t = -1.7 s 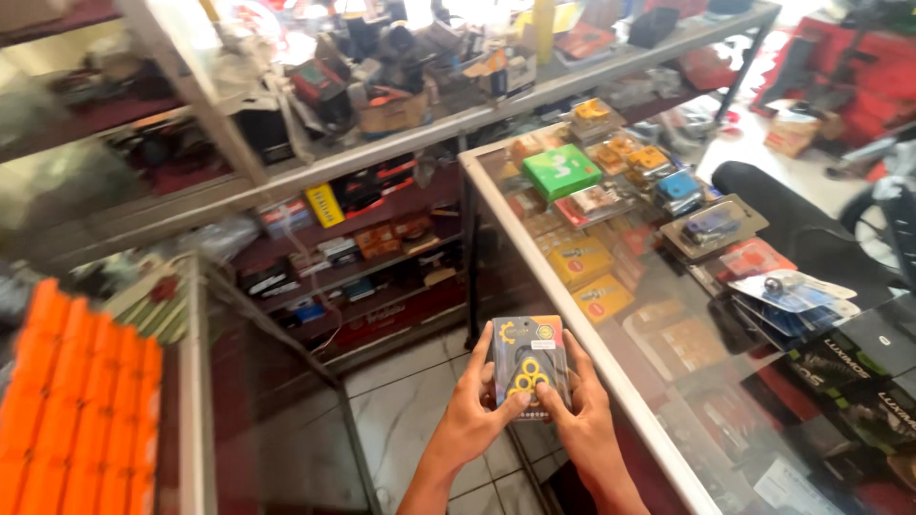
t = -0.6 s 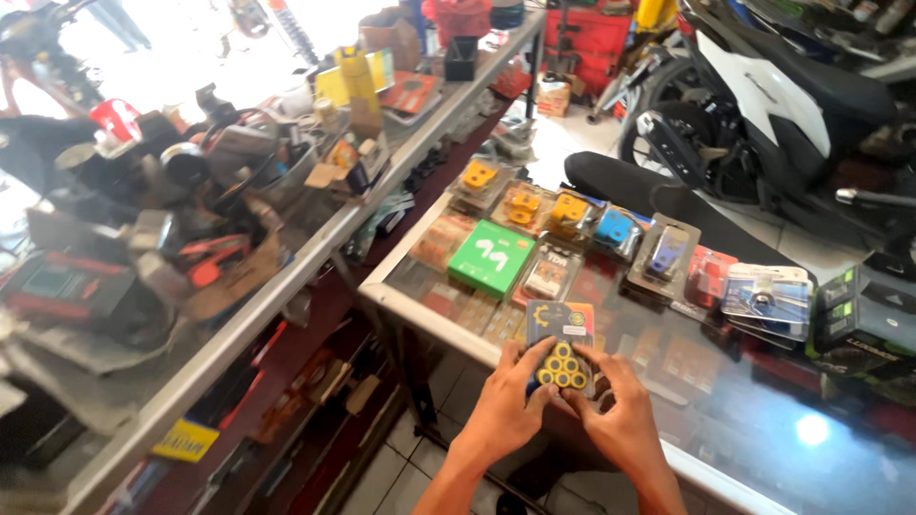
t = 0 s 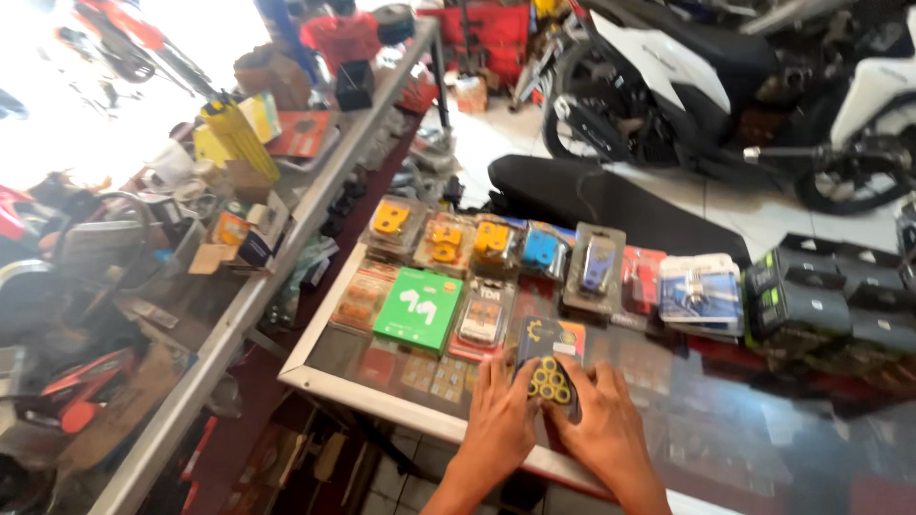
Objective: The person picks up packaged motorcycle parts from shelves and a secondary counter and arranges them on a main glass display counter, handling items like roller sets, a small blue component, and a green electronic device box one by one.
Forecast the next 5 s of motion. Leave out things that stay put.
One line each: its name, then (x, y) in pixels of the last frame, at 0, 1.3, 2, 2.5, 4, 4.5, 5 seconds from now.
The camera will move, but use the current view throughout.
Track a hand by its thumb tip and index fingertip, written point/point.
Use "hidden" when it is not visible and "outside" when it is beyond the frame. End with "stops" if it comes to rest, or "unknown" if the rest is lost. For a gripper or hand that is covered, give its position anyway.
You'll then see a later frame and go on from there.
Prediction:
blister pack of yellow rollers: (550, 366) (530, 310) (534, 309) (532, 309) hidden hidden hidden
left hand: (536, 408)/(532, 361) (501, 345)/(504, 315) (509, 349)/(514, 316) (591, 403)/(607, 377) outside outside unknown
right hand: (545, 406)/(560, 355) (530, 344)/(543, 303) (532, 347)/(555, 307) (597, 425)/(620, 387) outside outside unknown

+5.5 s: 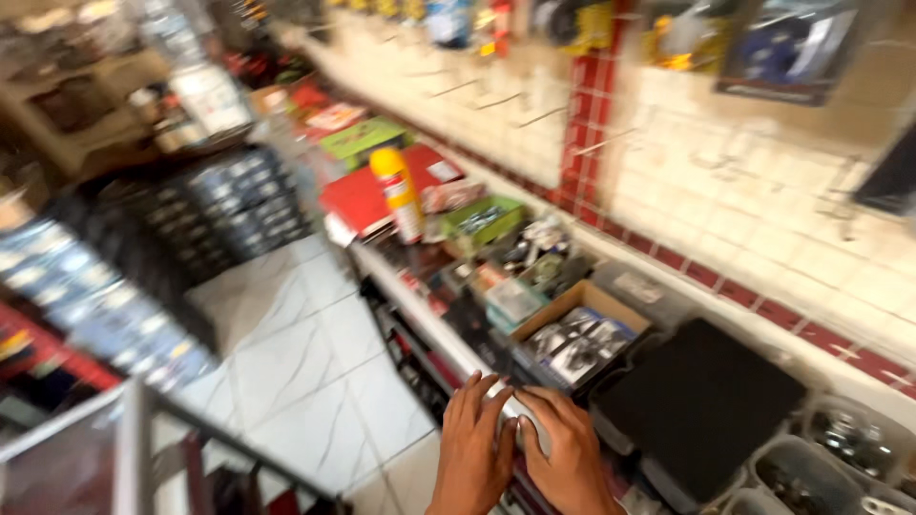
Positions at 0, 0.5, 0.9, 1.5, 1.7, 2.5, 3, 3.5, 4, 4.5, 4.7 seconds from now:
dark blister pack with blue motorcycle part: (787, 46) (787, 46) (787, 46) (823, 23) (845, 26) (807, 28) outside outside (811, 99) (721, 300) (721, 350)
left hand: (509, 421)/(507, 385) (564, 330)/(574, 294) (559, 221)/(576, 189) outside outside outside outside outside (778, 57)/(736, 37) (703, 286)/(710, 267) (718, 349)/(709, 321)
right hand: (524, 419)/(520, 391) (585, 333)/(594, 306) (668, 211)/(684, 183) (778, 82)/(884, 24) (789, 66)/(882, 24) (848, 39)/(832, 30) outside outside (846, 113)/(835, 88) (725, 325)/(742, 296) (728, 379)/(756, 349)

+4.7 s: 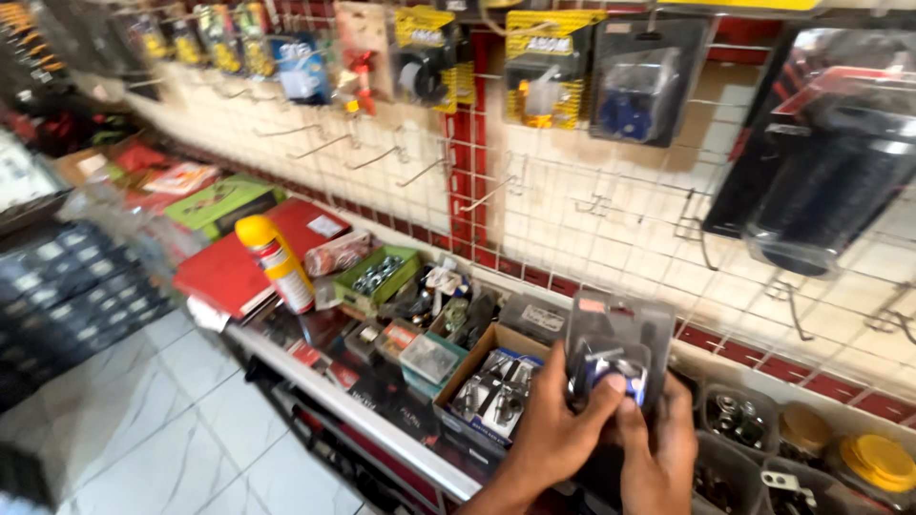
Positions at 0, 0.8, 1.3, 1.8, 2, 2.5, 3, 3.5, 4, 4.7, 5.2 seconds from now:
dark blister pack with blue motorcycle part: (615, 360) (462, 508) outside outside hidden hidden hidden hidden hidden hidden hidden
left hand: (618, 382)/(605, 352) outside outside unknown
right hand: (629, 399)/(644, 366) outside/(478, 499) outside outside unknown

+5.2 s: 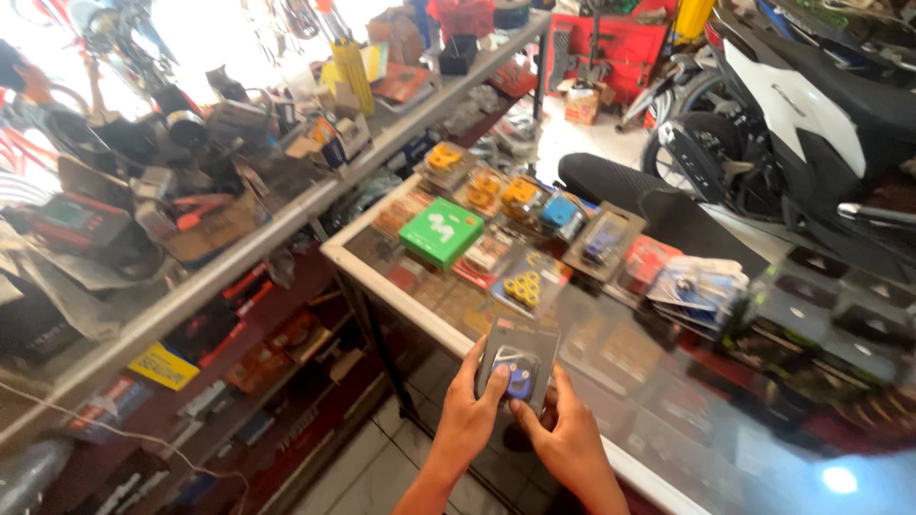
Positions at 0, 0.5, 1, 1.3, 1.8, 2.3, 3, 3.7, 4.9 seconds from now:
dark blister pack with blue motorcycle part: (515, 366) (500, 342) (485, 336) (497, 335) (485, 362) (495, 371) (471, 394) hidden hidden
beige blister pack of orange rollers: (401, 213) (401, 213) (401, 213) (401, 213) (506, 277) (496, 291) (635, 473) outside hidden
left hand: (503, 366)/(491, 336) (489, 338)/(490, 319) (483, 332)/(479, 315) (501, 294)/(473, 269) (511, 302)/(482, 282) (497, 324)/(466, 297) (612, 509)/(599, 457) outside outside
right hand: (511, 403)/(549, 354) (496, 380)/(526, 323) (478, 372)/(508, 327) (486, 363)/(520, 321) (478, 393)/(510, 347) (485, 400)/(520, 349) (651, 503)/(631, 472) outside unknown

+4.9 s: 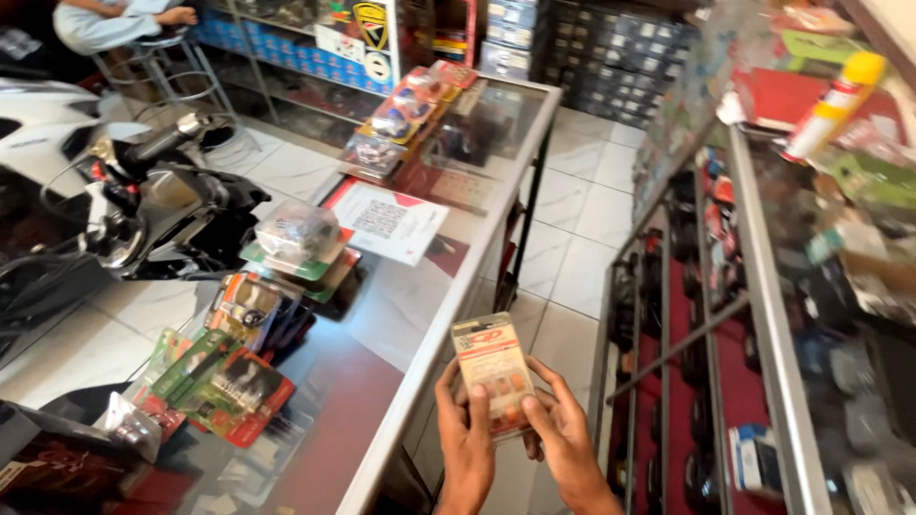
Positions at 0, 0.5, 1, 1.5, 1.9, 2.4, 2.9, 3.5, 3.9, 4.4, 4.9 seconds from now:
beige blister pack of orange rollers: (495, 376) (542, 258) (536, 190) (492, 166) (471, 155) (458, 145) (455, 148) (454, 160) (454, 160) (454, 160) hidden
left hand: (477, 388)/(462, 360) (563, 289)/(534, 254) (545, 227)/(521, 194) (502, 202)/(478, 175) (488, 182)/(459, 161) (478, 162)/(446, 153) (476, 162)/(445, 153) (490, 174)/(466, 165) (507, 219)/(488, 211) (502, 403)/(466, 413) outside
right hand: (526, 391)/(525, 361) (562, 280)/(557, 265) (549, 223)/(539, 196) (513, 198)/(495, 162) (494, 174)/(472, 149) (479, 160)/(455, 139) (478, 161)/(452, 137) (492, 172)/(472, 149) (506, 221)/(486, 211) (493, 385)/(463, 384) outside

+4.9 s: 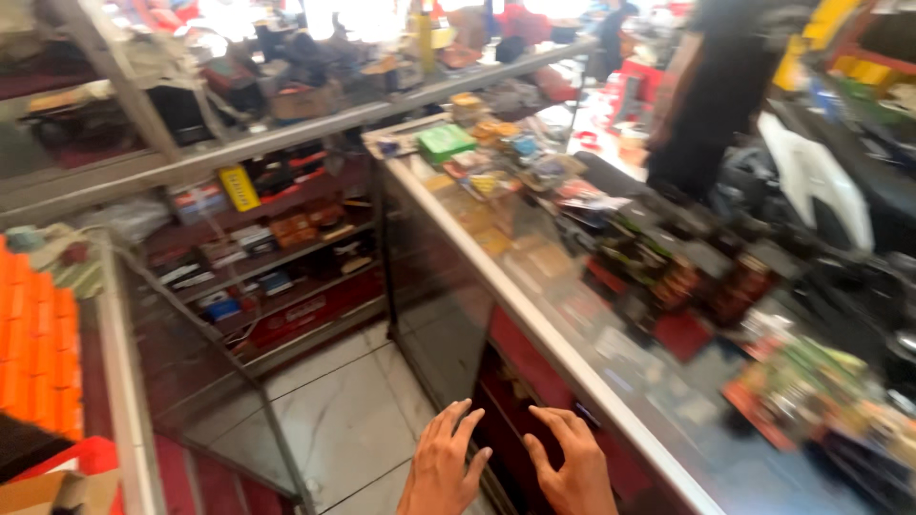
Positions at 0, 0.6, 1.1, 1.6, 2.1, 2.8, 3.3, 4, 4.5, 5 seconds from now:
green earbuds box: (445, 140) (445, 140) (445, 140) (445, 140) (445, 140) (485, 223) (478, 224) (516, 282) (534, 409) outside
left hand: (486, 452)/(480, 407) (373, 304)/(368, 271) (380, 204)/(379, 178) (407, 178)/(409, 155) (439, 186)/(429, 158) (444, 172)/(444, 156) (436, 175)/(440, 163) (455, 231)/(481, 204) (469, 347)/(525, 317) outside/(534, 512)
right hand: (528, 437)/(532, 404) (391, 278)/(395, 255) (386, 195)/(394, 179) (404, 194)/(418, 177) (422, 205)/(443, 178) (434, 204)/(457, 180) (436, 201)/(453, 179) (456, 235)/(504, 230) (450, 351)/(527, 385) outside

